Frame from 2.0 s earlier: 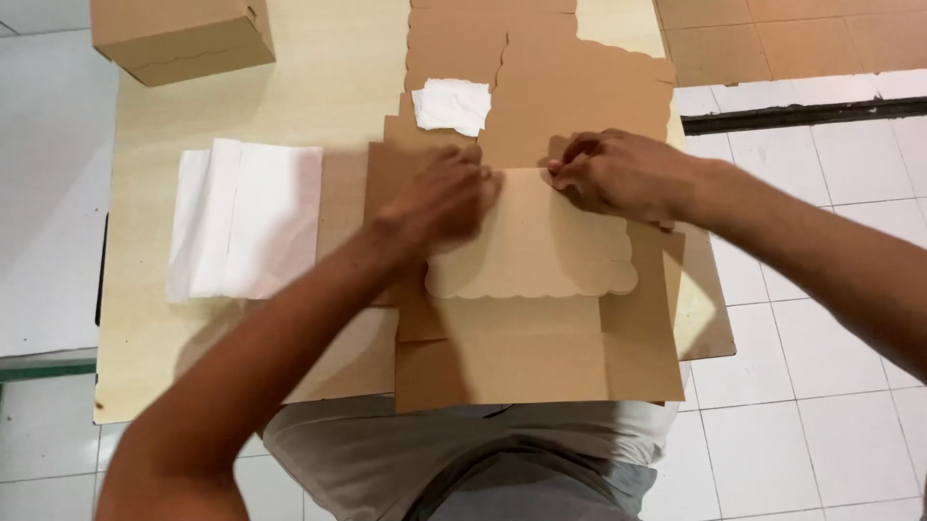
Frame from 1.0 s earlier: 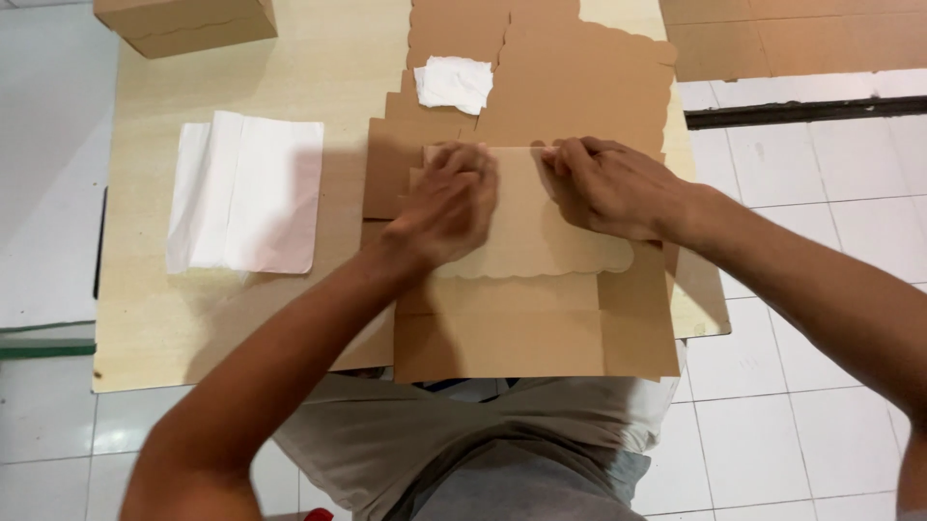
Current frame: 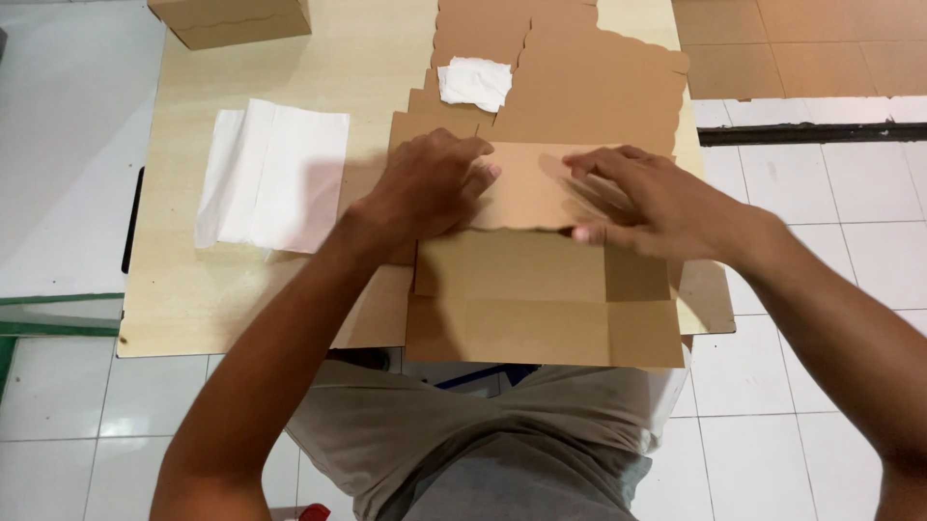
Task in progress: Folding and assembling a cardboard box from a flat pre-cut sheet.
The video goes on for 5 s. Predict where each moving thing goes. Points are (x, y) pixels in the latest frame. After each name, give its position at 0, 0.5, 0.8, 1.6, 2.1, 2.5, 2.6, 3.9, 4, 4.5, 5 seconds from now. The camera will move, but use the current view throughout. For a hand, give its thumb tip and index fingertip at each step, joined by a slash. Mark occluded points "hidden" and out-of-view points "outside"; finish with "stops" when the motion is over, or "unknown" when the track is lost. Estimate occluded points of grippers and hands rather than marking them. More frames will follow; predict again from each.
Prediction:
scalloped cardboard box blank with creased flaps: (539, 253) (539, 236) (538, 218) (537, 209) (549, 215) (556, 226) (557, 226) (559, 231) (559, 232) (557, 235) (562, 240)
left hand: (486, 171)/(487, 153) (487, 124)/(486, 131) (493, 79)/(482, 90) (499, 64)/(500, 63) (502, 71)/(493, 84) (498, 78)/(507, 72) (494, 82)/(502, 78) (499, 111)/(490, 93) (497, 110)/(494, 93) (525, 94)/(512, 99) (527, 97)/(513, 113)
right hand: (573, 235)/(576, 178) (621, 141)/(594, 126) (609, 78)/(593, 72) (585, 74)/(573, 53) (559, 59)/(543, 56) (540, 52)/(553, 72) (535, 55)/(552, 76) (549, 101)/(583, 108) (555, 109)/(571, 110) (550, 87)/(593, 94) (572, 106)/(574, 112)

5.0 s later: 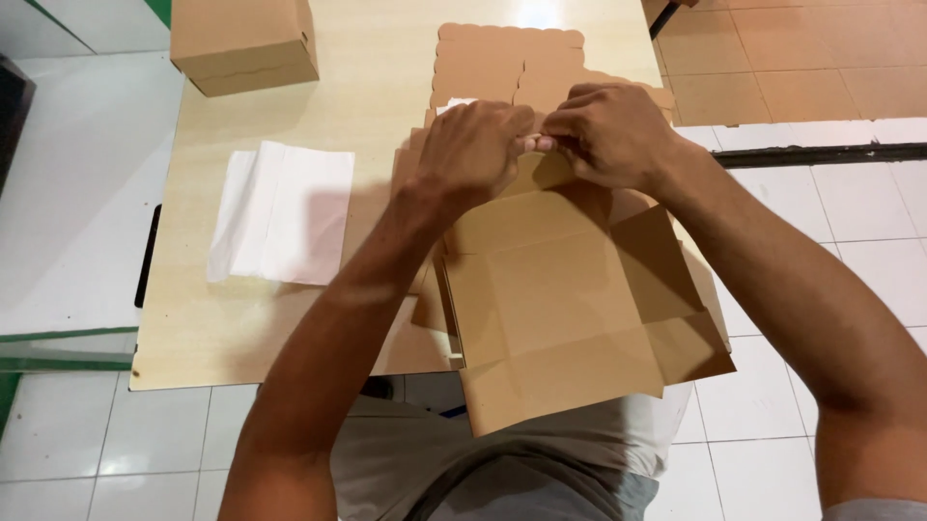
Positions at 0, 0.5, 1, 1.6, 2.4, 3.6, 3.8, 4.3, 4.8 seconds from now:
scalloped cardboard box blank with creased flaps: (558, 268) (555, 269) (558, 266) (564, 268) (560, 268) (563, 258) (559, 286) stops
left hand: (520, 136)/(507, 151) (525, 141)/(508, 149) (507, 135)/(472, 153) (482, 148)/(475, 161) (469, 142)/(485, 149) (463, 117)/(446, 142) (457, 116)/(428, 140) (440, 146)/(458, 141) (446, 150)/(459, 139)
right hand: (562, 143)/(565, 148) (604, 128)/(598, 136) (639, 139)/(598, 135) (614, 151)/(602, 152) (639, 134)/(620, 134) (669, 93)/(650, 96) (662, 99)/(650, 105) (645, 129)/(633, 125) (639, 126)/(635, 116)

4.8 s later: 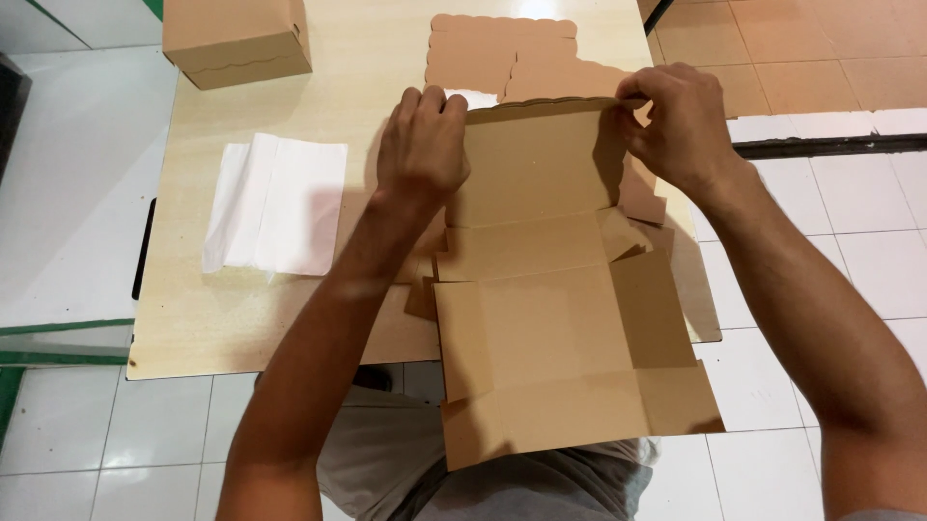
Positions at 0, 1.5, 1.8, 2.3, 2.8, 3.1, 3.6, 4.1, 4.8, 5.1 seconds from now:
scalloped cardboard box blank with creased flaps: (547, 279) (534, 286) (530, 288) (525, 288) (523, 290) (526, 291) (517, 291) (524, 296) (527, 298) (533, 303)
left hand: (434, 140)/(447, 129) (581, 81)/(567, 95) (567, 89)/(569, 115) (551, 109)/(571, 117) (551, 113)/(561, 117) (519, 122)/(512, 94) (420, 134)/(408, 143) (455, 136)/(442, 137) (433, 144)/(443, 144) (452, 144)/(453, 128)
right hand: (626, 114)/(622, 104) (598, 106)/(599, 95) (587, 112)/(598, 110) (572, 105)/(586, 114) (571, 109)/(585, 122) (574, 127)/(580, 97) (589, 105)/(581, 94) (464, 129)/(461, 112) (484, 134)/(443, 141) (478, 137)/(443, 149)

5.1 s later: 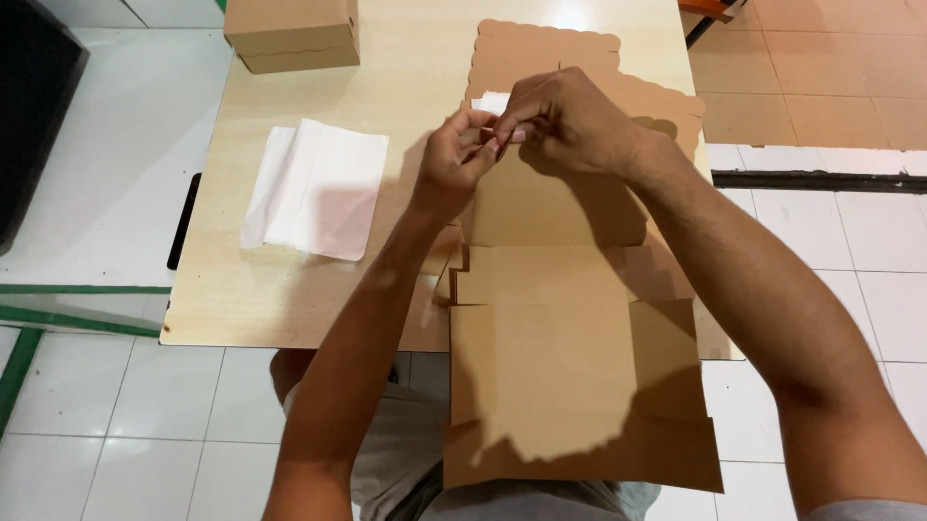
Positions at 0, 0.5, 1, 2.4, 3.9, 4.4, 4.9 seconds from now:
scalloped cardboard box blank with creased flaps: (562, 304) (565, 310) (564, 312) (524, 196) (524, 196) (511, 186) (545, 178)
left hand: (499, 141)/(501, 126) (512, 140)/(517, 158) (526, 137)/(528, 138) (437, 146)/(400, 110) (436, 255)/(413, 227) (426, 268)/(423, 235) (449, 252)/(445, 215)
right hand: (526, 136)/(492, 144) (525, 130)/(525, 139) (539, 118)/(529, 127) (621, 113)/(633, 80) (620, 119)/(624, 116) (671, 232)/(688, 204) (674, 210)/(675, 180)

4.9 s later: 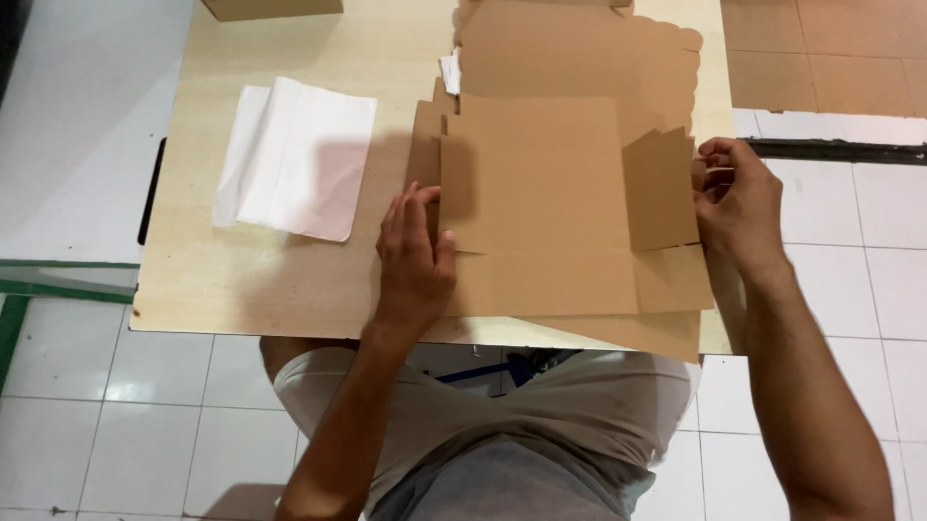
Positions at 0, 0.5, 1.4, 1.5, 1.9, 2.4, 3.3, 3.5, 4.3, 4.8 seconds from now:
scalloped cardboard box blank with creased flaps: (553, 152) (573, 145) (577, 146) (577, 146) (577, 146) (577, 146) (577, 146) (577, 146) (578, 136) (577, 137)
small crumpled white tissue: (450, 72) (450, 72) (447, 83) (448, 84) (439, 54) (457, 38) stops
left hand: (444, 237)/(440, 196) (466, 249)/(448, 209) unknown
right hand: (697, 191)/(701, 157) (701, 166)/(710, 153) (459, 86)/(449, 86) (456, 83)/(452, 86) (463, 47)/(452, 44) (796, 44)/(802, 31) (698, 102)/(697, 96) (713, 113)/(693, 109) (708, 113)/(683, 109) (720, 112)/(682, 109)

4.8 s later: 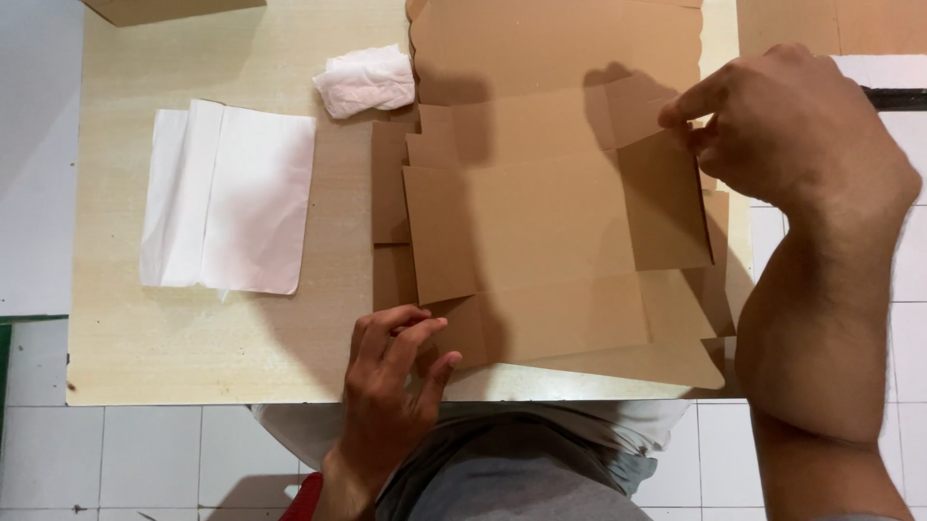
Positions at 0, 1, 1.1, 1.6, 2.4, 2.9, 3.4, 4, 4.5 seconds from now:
scalloped cardboard box blank with creased flaps: (543, 162) (556, 158) (557, 159) (537, 174) (513, 190) (352, 113) (268, 189) (443, 180) (583, 214)
flat brown cardboard box blank: (652, 362) (652, 362) (652, 362) (652, 362) (633, 211) (560, 155) (577, 144) (621, 138) (400, 117)
left hand: (455, 351)/(440, 325) (412, 352)/(420, 321) (428, 338)/(433, 313) (607, 219)/(572, 250) (517, 140)/(480, 176) outside outside/(213, 46) outside/(306, 93) (749, 141)/(703, 140)
right hand: (714, 136)/(669, 127) (707, 89)/(711, 72) (700, 88)/(710, 69) (630, 152)/(617, 144) (622, 151)/(636, 97) (673, 110)/(653, 110) (651, 200)/(650, 130) (538, 346)/(518, 247) (878, 368)/(876, 120)

